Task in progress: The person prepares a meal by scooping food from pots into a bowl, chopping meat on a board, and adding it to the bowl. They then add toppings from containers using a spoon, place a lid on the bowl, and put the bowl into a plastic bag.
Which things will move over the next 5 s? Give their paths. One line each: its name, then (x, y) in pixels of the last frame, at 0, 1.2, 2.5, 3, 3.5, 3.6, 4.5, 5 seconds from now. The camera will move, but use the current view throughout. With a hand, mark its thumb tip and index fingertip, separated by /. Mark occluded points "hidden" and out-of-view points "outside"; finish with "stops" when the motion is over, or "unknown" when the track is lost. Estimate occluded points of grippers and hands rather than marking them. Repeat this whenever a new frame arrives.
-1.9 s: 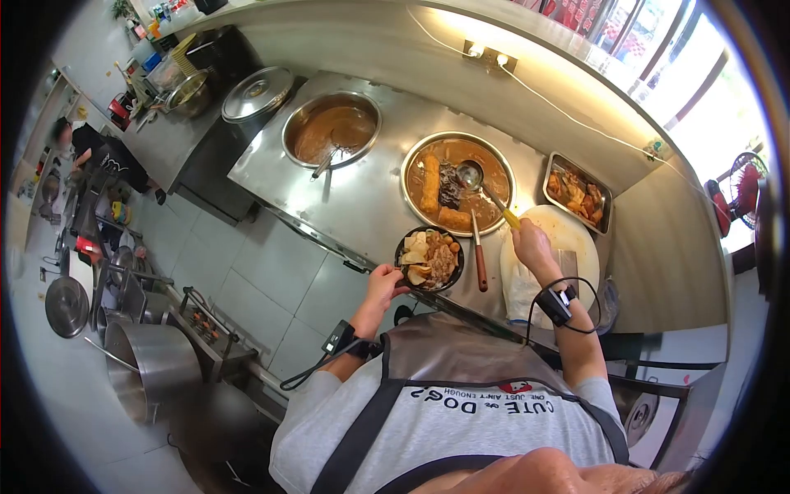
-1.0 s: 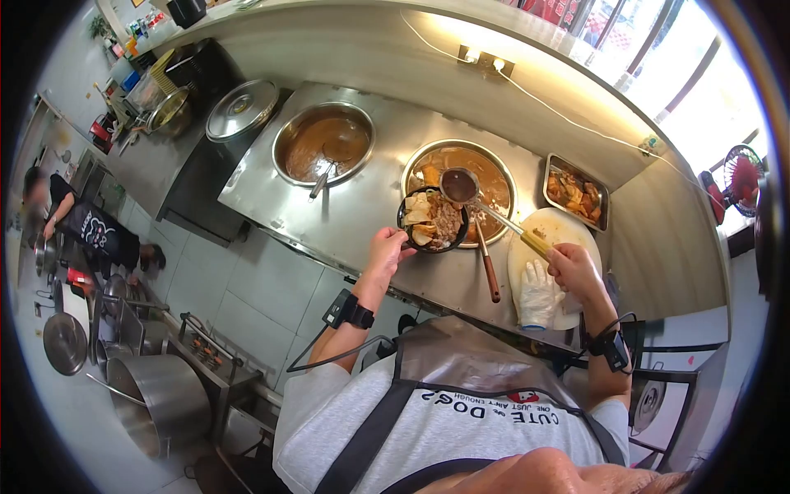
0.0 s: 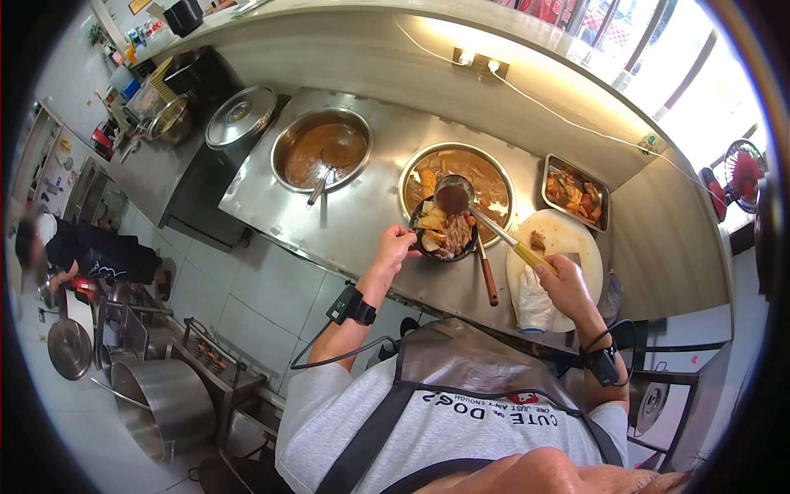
black takeaway bowl of food: (444, 228) (441, 218) (442, 220) (437, 229) (399, 281) (384, 284) (195, 302) (122, 293)
metal ladle with yellow handle: (491, 225) (489, 242) (509, 244) (607, 215) (582, 209) (582, 211) hidden hidden
left hand: (415, 235)/(411, 234) (414, 224)/(414, 225) (412, 230)/(412, 230) (404, 252)/(403, 251) (370, 319)/(366, 316) (357, 324)/(352, 322) (192, 334)/(192, 331) (129, 321)/(128, 321)
right hand: (539, 268)/(541, 265) (536, 288)/(541, 280) (552, 286)/(546, 290) (610, 244)/(606, 249) (606, 237)/(607, 239) (623, 236)/(628, 235) (214, 255)/(218, 258) (134, 225)/(129, 219)

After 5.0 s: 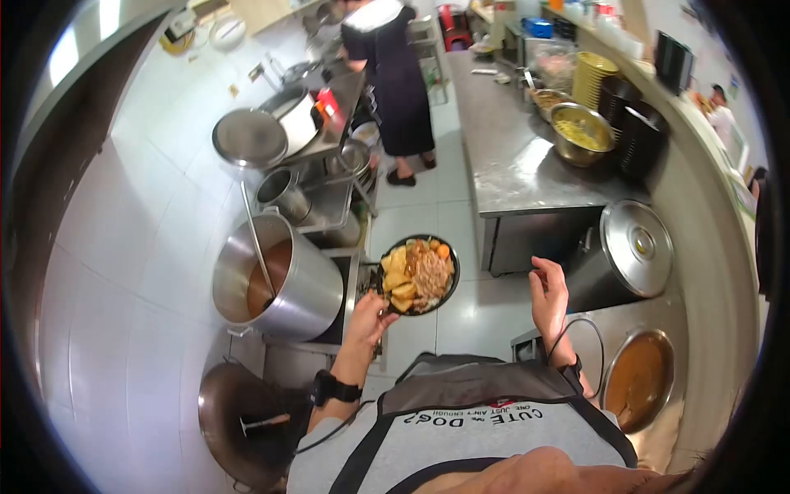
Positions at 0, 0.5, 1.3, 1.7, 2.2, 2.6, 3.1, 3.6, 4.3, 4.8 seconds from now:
black takeaway bowl of food: (417, 275) (399, 172) (427, 81) (430, 67) (455, 63) (470, 65) (482, 64) (482, 64) (483, 63) (495, 62)
left hand: (385, 301)/(384, 299) (374, 190)/(373, 189) (408, 88)/(409, 88) (414, 71)/(415, 72) (442, 63)/(443, 64) (458, 65)/(458, 65) (467, 61)/(465, 63) (470, 62)/(471, 64) (472, 60)/(471, 59) (486, 58)/(486, 58)
right hand: (534, 276)/(537, 262) (483, 147)/(488, 148) (482, 57)/(476, 67) (467, 50)/(464, 57) (475, 40)/(473, 46) (488, 38)/(486, 43) (502, 36)/(504, 36) (524, 77)/(524, 82) (524, 67)/(525, 67) (527, 77)/(528, 80)

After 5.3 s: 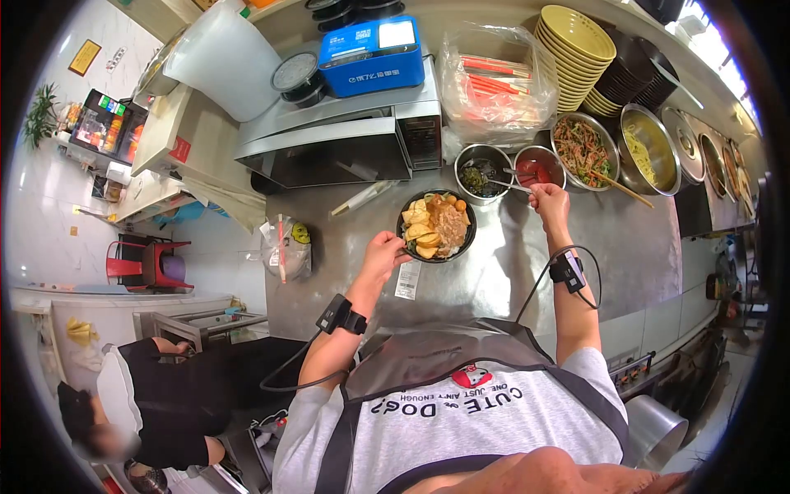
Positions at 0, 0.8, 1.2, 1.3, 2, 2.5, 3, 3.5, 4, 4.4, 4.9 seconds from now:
black takeaway bowl of food: (436, 226) (443, 222) (445, 223) (445, 223) (429, 229) (365, 260) stops
small metal spoon: (502, 184) (507, 185) (483, 201) (481, 201) (498, 179) (493, 188) stops
clear round plastic lid: hidden hidden hidden hidden hidden hidden hidden hidden hidden (190, 30) (103, 71)
left hand: (402, 240)/(400, 239) (410, 234)/(407, 232) (412, 235)/(408, 233) (411, 236)/(407, 234) (393, 247)/(390, 245) (333, 281)/(331, 278) (176, 138)/(169, 145) (193, 56)/(183, 59) (187, 45)/(181, 56) (183, 34)/(178, 47) (64, 124)/(81, 106)
right hand: (533, 186)/(531, 189) (537, 188)/(535, 191) (519, 198)/(517, 196) (517, 199)/(514, 196) (519, 190)/(523, 188) (494, 194)/(504, 169) (487, 238)/(496, 212) (528, 301)/(537, 279) (502, 292)/(513, 273) (498, 286)/(507, 269) (475, 284)/(479, 270)

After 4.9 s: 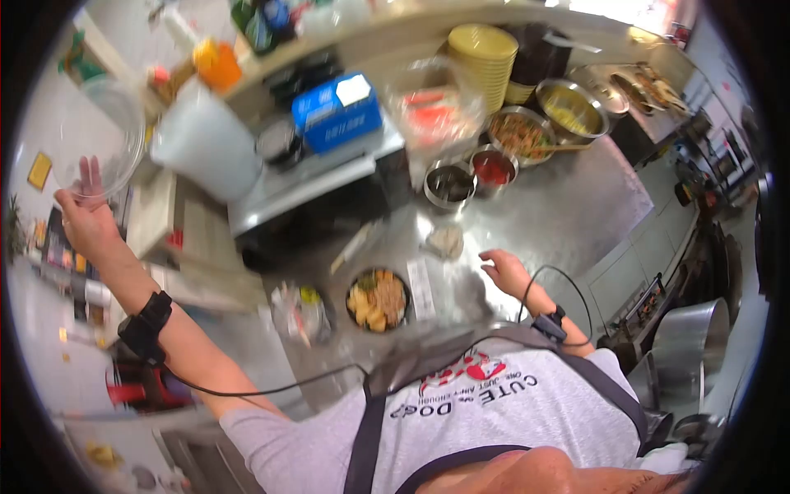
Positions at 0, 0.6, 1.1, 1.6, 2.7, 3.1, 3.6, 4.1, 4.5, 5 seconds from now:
clear round plastic lid: (101, 140) (350, 379) (344, 376) (344, 376) (356, 290) (426, 211) (441, 196) (377, 292) (372, 298) (376, 299)
crumpled grey cloth: (443, 241) (438, 242) (461, 259) (476, 266) (479, 262) stops
left hand: (61, 193)/(78, 177) (310, 395)/(321, 399) (404, 325)/(389, 317) (436, 299)/(435, 290) (353, 342)/(357, 343) (404, 263)/(413, 265) (416, 241)/(424, 243) (343, 322)/(335, 323) (362, 311)/(338, 312) (372, 304)/(344, 300)
right hand: (484, 269)/(481, 258) (451, 258)/(437, 245) (470, 260)/(465, 254) (487, 266)/(479, 256) (423, 275)/(409, 267) (470, 212)/(466, 213) (481, 208)/(476, 209) (404, 277)/(403, 279) (390, 290)/(393, 292) (384, 298)/(373, 269)

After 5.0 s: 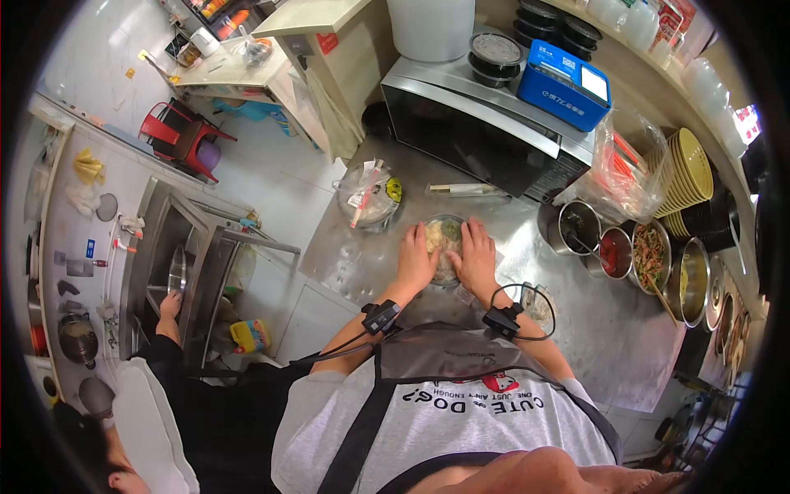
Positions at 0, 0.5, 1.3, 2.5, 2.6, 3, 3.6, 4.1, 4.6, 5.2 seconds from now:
clear plastic bag with orange print: hidden hidden hidden (309, 101) (311, 104) (310, 161) (425, 269) (481, 329) (495, 361) (471, 359)
left hand: (438, 249)/(421, 223) (439, 252)/(433, 219) (300, 142)/(303, 148) (306, 120)/(301, 121) (306, 128)/(300, 128) (327, 224)/(321, 219) (421, 252)/(423, 215) (487, 295)/(487, 291) (506, 338)/(498, 331) (503, 335)/(510, 329)
right hand: (452, 254)/(468, 225) (444, 254)/(464, 222) (531, 279)/(528, 288) (464, 272)/(465, 270) (462, 273)/(463, 272) (419, 240)/(418, 232) (447, 291)/(443, 273) (503, 356)/(536, 306) (510, 358)/(524, 342) (512, 342)/(511, 337)

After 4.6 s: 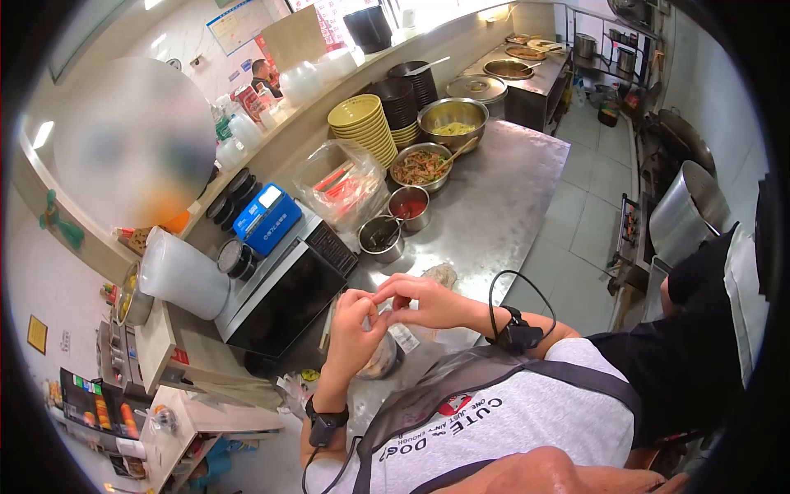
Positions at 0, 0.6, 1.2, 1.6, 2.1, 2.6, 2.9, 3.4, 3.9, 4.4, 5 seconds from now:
black takeaway bowl of food: (381, 358) (381, 358) (381, 358) (381, 358) (381, 358) (381, 358) (381, 358) (381, 358) (368, 351) (359, 320) (369, 366)
clear round plastic lid: (379, 356) (379, 356) (379, 356) (379, 356) (379, 356) (379, 356) (379, 356) (379, 356) (365, 350) (356, 319) (366, 363)
clear plastic bag with orange print: (397, 327) (399, 346) (395, 359) (382, 346) (353, 352) (378, 363) (366, 381) (385, 389) (366, 415) (372, 401) (378, 387)
left hand: (383, 317)/(371, 322) (378, 319)/(376, 313) (377, 334)/(370, 333) (336, 345)/(315, 343) (352, 353)/(350, 357) (350, 384)/(328, 379) (348, 382)/(340, 378) (347, 419)/(359, 421) (338, 446)/(364, 438) (332, 434)/(369, 417) (345, 379)/(367, 362)
right hand: (393, 315)/(382, 304) (390, 312)/(391, 312) (395, 339)/(395, 336) (376, 317)/(378, 320) (367, 341)/(374, 336) (376, 312)/(382, 317) (378, 353)/(379, 345) (396, 341)/(395, 338) (380, 333)/(391, 333) (375, 303)/(382, 297) (387, 354)/(387, 358)

